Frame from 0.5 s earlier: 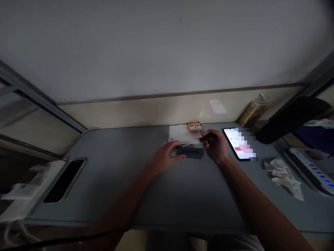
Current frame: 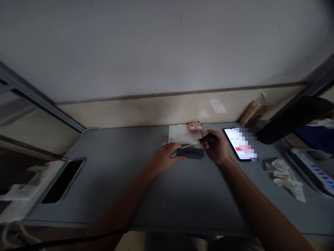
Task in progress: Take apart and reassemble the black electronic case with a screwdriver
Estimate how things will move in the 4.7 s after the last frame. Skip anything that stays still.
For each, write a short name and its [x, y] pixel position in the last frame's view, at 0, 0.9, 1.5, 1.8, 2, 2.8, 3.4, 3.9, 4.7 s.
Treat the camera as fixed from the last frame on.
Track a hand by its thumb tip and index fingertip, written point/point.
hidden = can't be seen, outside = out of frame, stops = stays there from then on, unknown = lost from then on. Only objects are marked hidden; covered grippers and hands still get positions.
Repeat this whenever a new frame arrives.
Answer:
left hand: [185, 158]/[181, 149] [185, 158]/[181, 149] [184, 157]/[182, 150] [184, 156]/[182, 149] [183, 156]/[181, 149] [183, 151]/[183, 149] [182, 150]/[180, 151] [181, 150]/[180, 150] [182, 156]/[182, 149]
right hand: [208, 130]/[206, 136] [206, 130]/[203, 138] [207, 130]/[203, 137] [215, 128]/[214, 133] [214, 127]/[211, 135] [209, 129]/[207, 136] [210, 129]/[206, 137] [211, 128]/[206, 137] [212, 127]/[206, 138]

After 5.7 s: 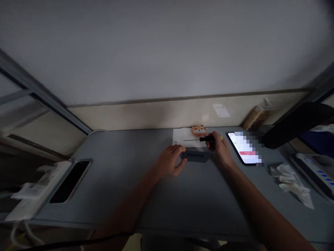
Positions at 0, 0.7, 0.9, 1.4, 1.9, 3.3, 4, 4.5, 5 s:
black and yellow screwdriver: [205, 139] [195, 141] [200, 140] [221, 139] [217, 141] [218, 156] [204, 156] [210, 151] [211, 158]
black case bottom shell: [195, 156] [191, 158] [186, 157] [186, 157] [188, 158] [187, 152] [177, 145] [177, 145] [187, 154]
black case top cover: [195, 154] [191, 156] [186, 155] [187, 155] [188, 156] [187, 151] [177, 144] [177, 144] [187, 153]
left hand: [184, 158]/[187, 154] [179, 156]/[180, 160] [172, 155]/[176, 158] [182, 152]/[187, 151] [191, 157]/[194, 150] [182, 148]/[181, 147] [169, 136]/[169, 140] [168, 137]/[168, 141] [179, 144]/[178, 151]
right hand: [211, 128]/[205, 137] [200, 135]/[193, 140] [207, 131]/[199, 137] [231, 124]/[225, 134] [224, 128]/[219, 137] [225, 143]/[222, 157] [205, 146]/[204, 158] [213, 140]/[208, 152] [212, 146]/[212, 160]

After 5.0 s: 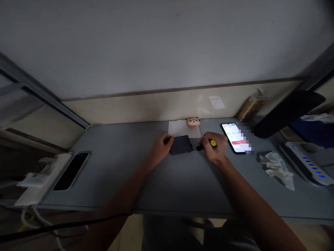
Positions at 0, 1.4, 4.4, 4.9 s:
black and yellow screwdriver: [201, 147] [207, 140] [209, 135] [208, 135]
left hand: [173, 136]/[172, 142] [190, 155]/[187, 155] [110, 150]/[102, 143] unknown
right hand: [202, 136]/[202, 149] [214, 128]/[208, 137] [216, 125]/[209, 132] [215, 125]/[208, 132]

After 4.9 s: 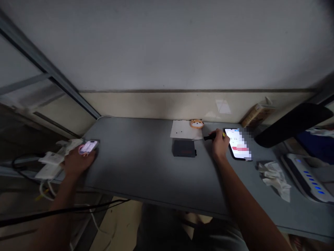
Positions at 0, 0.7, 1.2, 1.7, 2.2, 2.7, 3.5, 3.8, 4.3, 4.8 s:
black and yellow screwdriver: [209, 137] [210, 138] [209, 137] [205, 141] [203, 140] [201, 141] [205, 137] [207, 136] [209, 137] [226, 131]
black case bottom shell: [184, 149] [184, 149] [187, 153] [173, 152] [172, 154] [172, 155] [186, 160] [184, 159] [184, 159] [191, 162]
black case top cover: [184, 148] [184, 148] [187, 152] [173, 151] [172, 153] [172, 155] [187, 159] [184, 158] [184, 158] [191, 162]
right hand: [217, 129]/[210, 135] [217, 127]/[210, 135] [216, 128]/[209, 134] [210, 131]/[205, 139] [210, 130]/[206, 139] [206, 132]/[201, 140] [213, 128]/[207, 135] [215, 125]/[208, 134] [217, 127]/[211, 133] [228, 123]/[226, 131]

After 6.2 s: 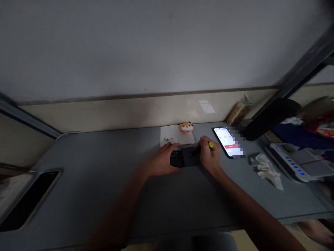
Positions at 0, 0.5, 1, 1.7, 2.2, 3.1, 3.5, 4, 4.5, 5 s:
black and yellow screwdriver: [199, 150] [207, 147] [205, 147] [209, 138] [203, 142] [181, 144] [186, 141] [217, 131] stops
black case top cover: [191, 156] [200, 156] [204, 153] stops
left hand: [178, 170]/[182, 149] [179, 167]/[181, 149] [185, 156]/[184, 156] [184, 139]/[184, 139] [166, 147]/[167, 151] [169, 150]/[171, 154] [171, 151]/[172, 153] [181, 141]/[181, 142] [185, 166]/[187, 149] [184, 160]/[184, 143]
right hand: [201, 138]/[197, 151] [212, 133]/[206, 145] [214, 133]/[206, 144] [218, 127]/[210, 135] [210, 130]/[203, 140] [183, 132]/[182, 144] [192, 129]/[187, 139] [231, 122]/[219, 127] [237, 121]/[223, 126] [233, 123]/[223, 126]

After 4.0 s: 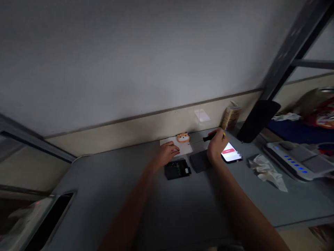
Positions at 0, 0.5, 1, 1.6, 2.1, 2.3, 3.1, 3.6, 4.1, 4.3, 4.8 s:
black and yellow screwdriver: [208, 138] [211, 136] [211, 136] [203, 140] [203, 140] [203, 140] [207, 136] [209, 137] [201, 140] [198, 141] [199, 142]
black case bottom shell: [176, 169] [177, 168] [176, 164] [172, 163] [174, 167] stops
green circuit board: [179, 168] [180, 167] [180, 163] [192, 184] stops
left hand: [179, 151]/[180, 152] [185, 176]/[185, 159] [183, 169]/[181, 153] [192, 185]/[190, 169] [168, 160]/[166, 168] [167, 160]/[165, 169] [190, 178]/[193, 168] [166, 158]/[168, 162] [157, 154]/[158, 159] [156, 155]/[157, 160] [166, 160]/[166, 168]
right hand: [219, 129]/[210, 135] [224, 127]/[213, 132] [223, 128]/[214, 132] [212, 131]/[203, 136] [214, 131]/[204, 136] [214, 131]/[205, 136] [222, 129]/[210, 135] [225, 127]/[212, 134] [219, 128]/[206, 137] [216, 128]/[202, 138] [211, 130]/[201, 139]

